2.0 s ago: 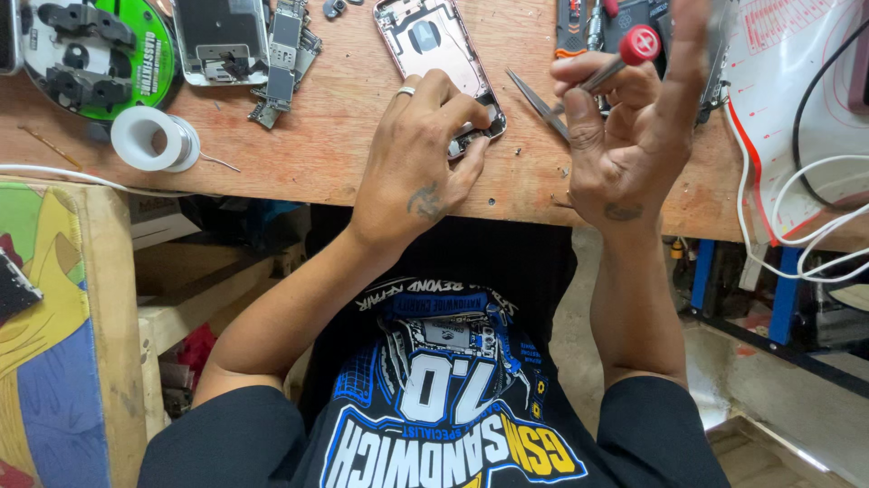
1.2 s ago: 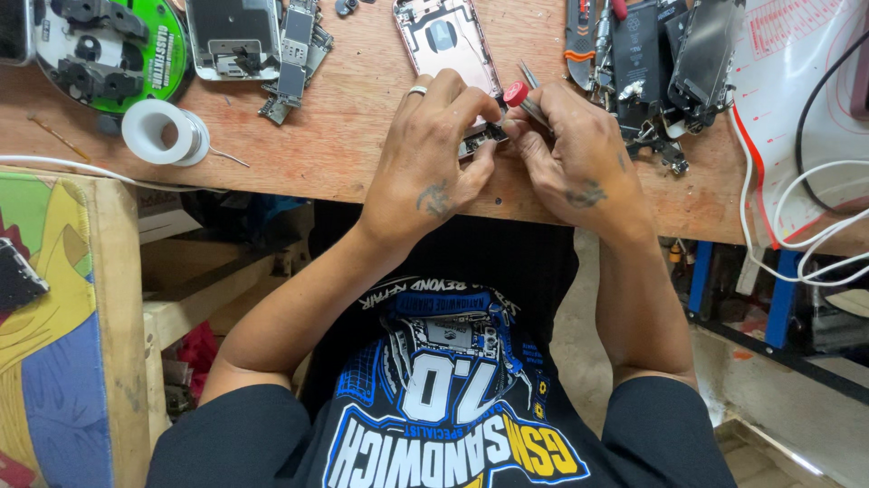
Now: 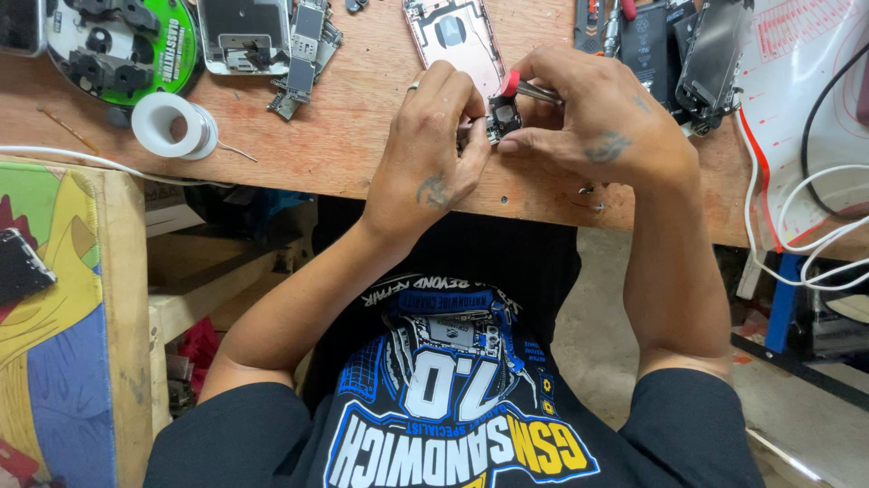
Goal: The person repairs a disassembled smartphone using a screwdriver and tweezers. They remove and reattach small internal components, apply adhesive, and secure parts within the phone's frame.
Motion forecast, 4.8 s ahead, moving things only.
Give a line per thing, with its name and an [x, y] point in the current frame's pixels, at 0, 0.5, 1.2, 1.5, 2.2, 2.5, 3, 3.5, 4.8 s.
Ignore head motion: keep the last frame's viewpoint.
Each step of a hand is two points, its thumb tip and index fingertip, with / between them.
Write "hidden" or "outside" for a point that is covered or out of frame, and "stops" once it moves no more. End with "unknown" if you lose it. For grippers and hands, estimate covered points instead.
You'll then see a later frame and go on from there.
red-capped screwdriver: [538, 92] [534, 83] [559, 58] [599, 18] [686, 76] [678, 82] [596, 100] [533, 101] [530, 98]
small black phone component: [505, 115] [509, 114] [525, 94] [555, 43] hidden hidden hidden hidden hidden
left hand: [478, 123]/[474, 117] [478, 117]/[472, 107] [505, 138]/[492, 97] [498, 135]/[487, 113] [471, 114]/[466, 113] [468, 113]/[466, 109] [450, 116]/[469, 99] [470, 116]/[474, 101] [450, 119]/[466, 93]
right hand: [506, 149]/[522, 80] [505, 149]/[535, 87] [527, 68]/[525, 61] [580, 26]/[572, 26] [662, 88]/[662, 73] [656, 92]/[650, 77] [584, 106]/[590, 102] [508, 103]/[528, 107] [513, 95]/[512, 83]

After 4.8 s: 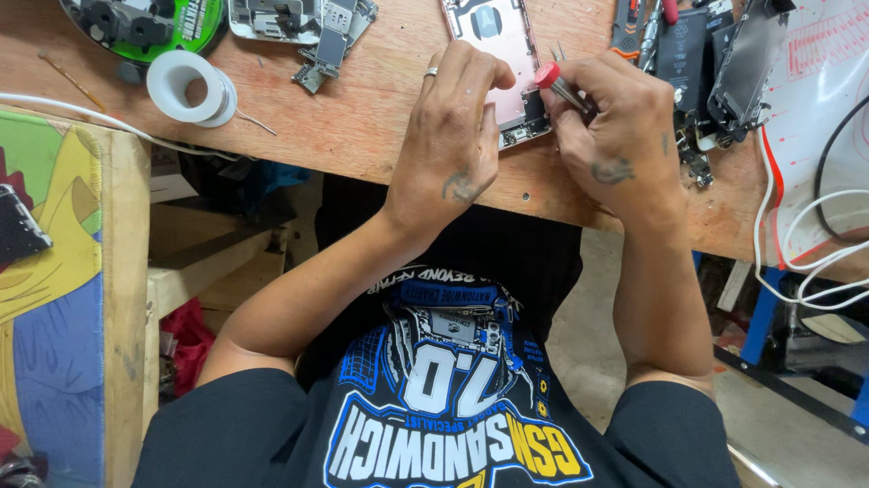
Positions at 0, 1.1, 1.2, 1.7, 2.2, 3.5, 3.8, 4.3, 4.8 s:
pink phone housing: [500, 57] [491, 56] [498, 54] [545, 18] [490, 36] [435, 25] [436, 22] [435, 25] [429, 26]
red-capped screwdriver: [569, 95] [625, 95] [627, 92] [684, 81] [651, 57] [623, 130] stops
metal tweezers: [558, 56] hidden hidden [595, 64] hidden hidden hidden [607, 127] [607, 127]
left hand: [483, 110]/[504, 84] [444, 32]/[512, 9] [450, 12]/[522, 14] [593, 36]/outside outside outside outside outside outside
right hand: [549, 90]/[550, 78] [537, 89]/[543, 73] [541, 86]/[555, 58] [580, 63]/[583, 48] [586, 70]/[591, 33] [503, 86]/[503, 86] [497, 91]/[503, 91] unknown

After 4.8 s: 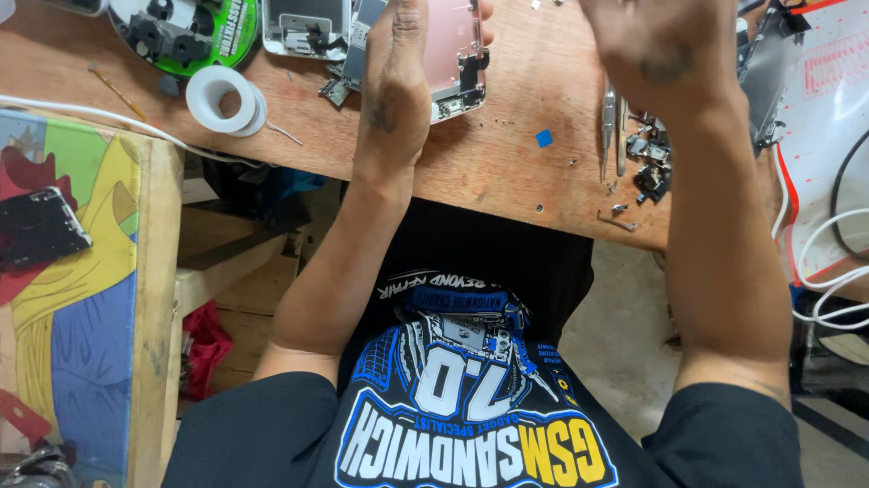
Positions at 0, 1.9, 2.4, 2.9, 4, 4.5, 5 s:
pink phone housing: [449, 41] [452, 25] [449, 38] [448, 32] [445, 33] [456, 34] [467, 40]
left hand: outside/[478, 5] outside outside/[479, 7] outside/[474, 1] outside/[469, 1] [428, 5]/[485, 27] [436, 16]/[465, 48]
right hand: [580, 18]/[580, 15] outside/[580, 4] [579, 85]/[582, 73] [583, 46]/[594, 53] outside outside outside

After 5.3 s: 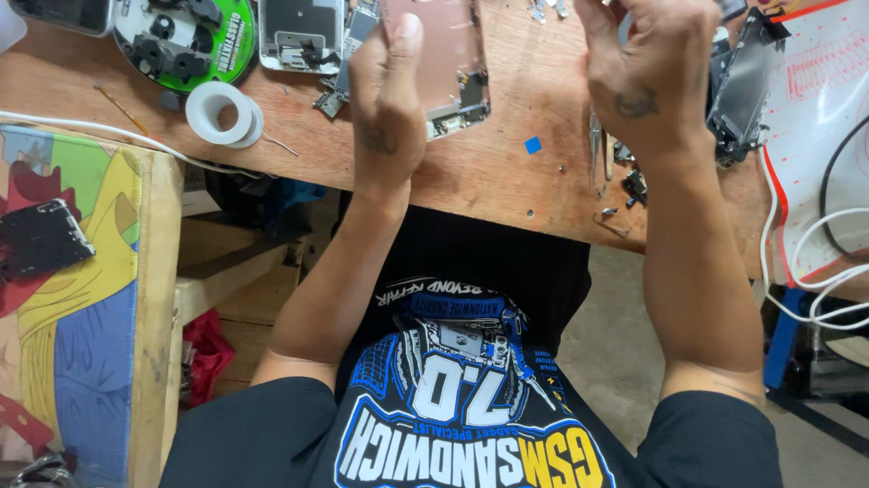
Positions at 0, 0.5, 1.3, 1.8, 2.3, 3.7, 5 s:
pink phone housing: [441, 52] [437, 43] [443, 45] [472, 58] [480, 66] [536, 84] [431, 39]
left hand: [405, 24]/[438, 57] [399, 22]/[436, 44] [412, 26]/[443, 66] [466, 41]/[487, 35] [485, 56]/[492, 55] [508, 83]/[545, 54] [436, 27]/[446, 65]
right hand: [583, 5]/[591, 13] [516, 10]/[523, 11] outside/[612, 21] [524, 100]/[526, 78] [536, 84]/[541, 91] [587, 70]/[570, 47] unknown

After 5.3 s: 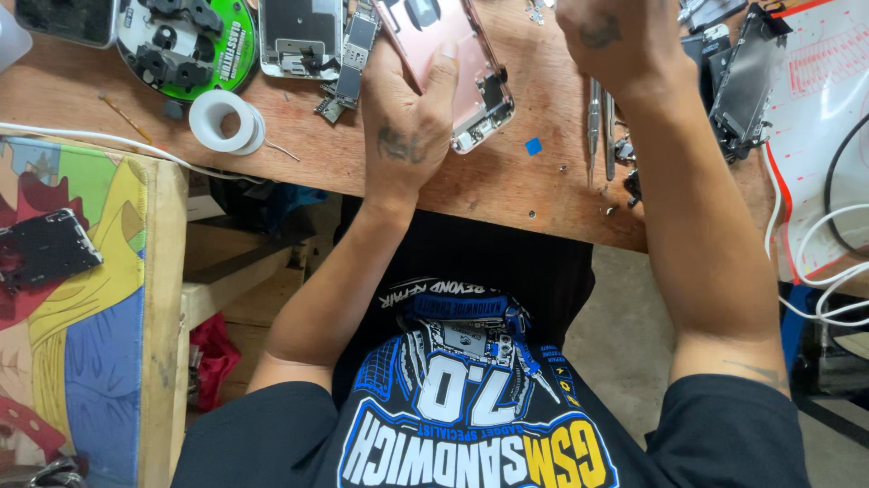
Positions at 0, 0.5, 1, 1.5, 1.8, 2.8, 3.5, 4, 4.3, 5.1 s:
pink phone housing: [447, 60] [487, 86] [486, 100] [517, 87] [526, 79] [523, 75] [517, 76] [513, 77] [514, 81] [521, 62]
red-capped screwdriver: [610, 127] [610, 127] [593, 83] [590, 72] [563, 103] [525, 114] [526, 109] [527, 107] [531, 104] [568, 56]
left hand: [447, 48]/[447, 37] [499, 93]/outside [461, 131]/[457, 77] [496, 169]/[494, 116] [514, 164]/[501, 113] [526, 160]/[500, 112] [507, 154]/[497, 114] [507, 154]/[496, 102] stops
right hand: [574, 16]/outside [667, 42]/[652, 35] [591, 91]/[606, 95] [575, 94]/[638, 22] [543, 116]/[593, 56] [505, 142]/[525, 85] [509, 126]/[548, 47] [514, 135]/[554, 61] [516, 125]/[561, 45] [548, 86]/outside

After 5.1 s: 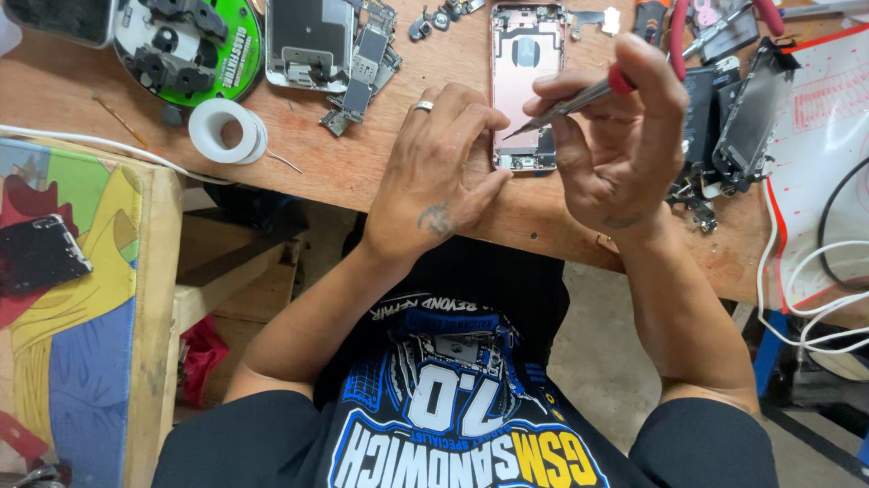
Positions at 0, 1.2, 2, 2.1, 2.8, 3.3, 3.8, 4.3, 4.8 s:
red-capped screwdriver: [576, 103] [561, 126] [545, 148] [555, 136] [550, 148] [546, 142] [562, 137] [549, 140] [542, 144]
left hand: [505, 177]/[501, 127] [504, 175]/[495, 136] [510, 180]/[496, 130] [507, 179]/[499, 129] [503, 175]/[490, 132] [502, 174]/[496, 147] stops
right hand: [550, 115]/[622, 42] [535, 141]/[589, 81] [526, 163]/[555, 118] [529, 163]/[556, 115] [542, 167]/[566, 117] [529, 175]/[556, 114] [555, 145]/[601, 97] [538, 150]/[575, 107] [530, 154]/[566, 110]

